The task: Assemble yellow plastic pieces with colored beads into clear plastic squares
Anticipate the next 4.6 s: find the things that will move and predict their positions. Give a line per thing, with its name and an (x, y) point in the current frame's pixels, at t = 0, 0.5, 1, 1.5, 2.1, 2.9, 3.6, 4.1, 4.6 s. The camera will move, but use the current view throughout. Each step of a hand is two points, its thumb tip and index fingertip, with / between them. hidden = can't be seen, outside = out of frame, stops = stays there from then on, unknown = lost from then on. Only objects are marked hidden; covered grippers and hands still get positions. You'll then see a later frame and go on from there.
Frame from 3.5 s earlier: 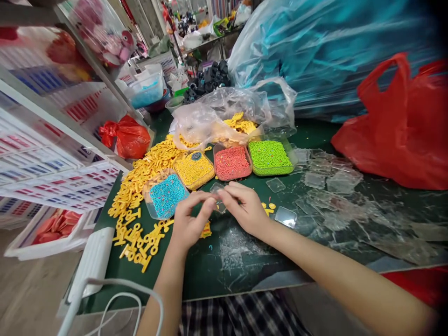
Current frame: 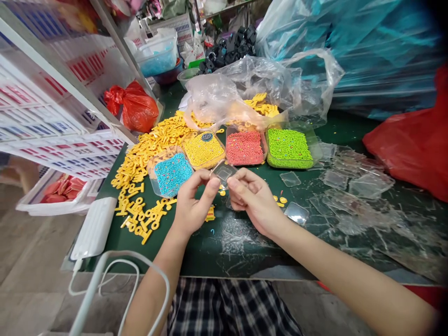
clear plastic square: (223, 173) (229, 208) (223, 204) (224, 186) (206, 218) (209, 214) (222, 207) (233, 202) (233, 202)
left hand: (216, 180)/(217, 189) (215, 192)/(214, 208) (200, 190)/(202, 209) (214, 192)/(221, 198) (206, 234)/(209, 204) (203, 222)/(206, 206) (203, 219)/(207, 205) (252, 105)/(245, 91) (225, 179)/(223, 172)
right hand: (227, 180)/(235, 189) (203, 226)/(221, 230) (208, 238)/(201, 228) (214, 202)/(220, 211) (205, 209)/(212, 222) (213, 221)/(212, 205) (212, 203)/(215, 191) (266, 146)/(263, 152) (253, 153)/(251, 160)

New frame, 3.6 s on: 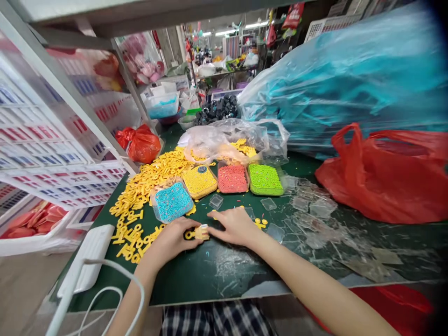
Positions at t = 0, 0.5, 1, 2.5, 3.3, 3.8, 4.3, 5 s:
red plastic bag with open handles: (385, 179) (385, 179) (385, 179) (376, 186) (387, 182) (387, 182) (382, 186) (373, 192)
clear plastic square: (217, 231) (226, 225) stops
clear plastic square: (275, 233) (275, 233) (275, 233) (275, 233) (275, 233) (275, 233) (275, 233) (265, 222)
left hand: (201, 241)/(204, 229) (237, 152)/(232, 143) (219, 205)/(217, 199) (242, 211)/(242, 196) (245, 213)/(245, 202) (243, 211)/(243, 201) (229, 203)/(233, 197) (230, 222)/(229, 222)
right hand: (209, 225)/(211, 215) (248, 179)/(247, 183) (240, 184)/(239, 189) (346, 166)/(341, 165) outside outside unknown

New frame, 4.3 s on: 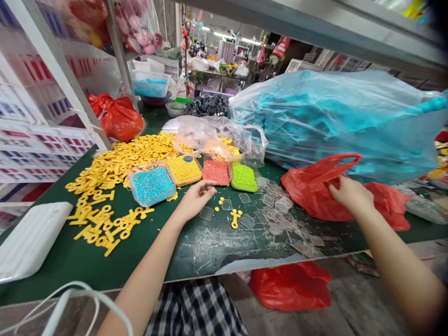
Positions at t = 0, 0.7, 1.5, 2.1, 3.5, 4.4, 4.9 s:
clear plastic square: (206, 213) (209, 209) (220, 196) (229, 201) (192, 177) (228, 207) (222, 212)
clear plastic square: (247, 221) (241, 210) (235, 198) (237, 202) hidden (236, 207) (235, 209)
left hand: (216, 191)/(219, 186) (214, 208)/(212, 208) (221, 189)/(220, 189) (231, 193)/(231, 192) (194, 170)/(188, 168) (233, 201)/(239, 206) (238, 216)/(233, 221)

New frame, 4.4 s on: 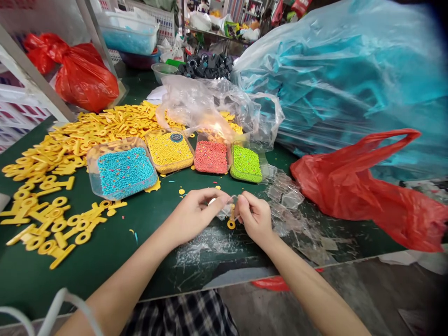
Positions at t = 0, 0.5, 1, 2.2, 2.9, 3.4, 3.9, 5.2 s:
clear plastic square: (223, 207) (213, 216) (216, 208) (217, 209) (218, 203) (221, 196) (225, 196) hidden
left hand: (229, 201)/(238, 208) (235, 225)/(228, 228) (226, 201)/(226, 210) (230, 198)/(219, 208) (223, 191)/(218, 200) (221, 199)/(228, 185) (221, 204)/(230, 181) (227, 206)/(230, 190)
right hand: (236, 197)/(244, 217) (237, 201)/(242, 222) (235, 200)/(243, 221) (237, 206)/(230, 213) (215, 213)/(219, 199) (217, 209)/(223, 175) (223, 207)/(223, 183) (409, 168)/(392, 166)

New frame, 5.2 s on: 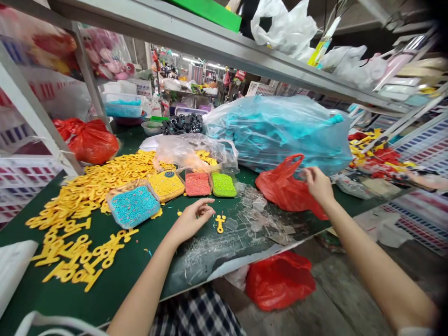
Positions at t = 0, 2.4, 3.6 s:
right hand: (304, 172)/(300, 173) (207, 191)/(207, 192) (191, 204)/(191, 206)

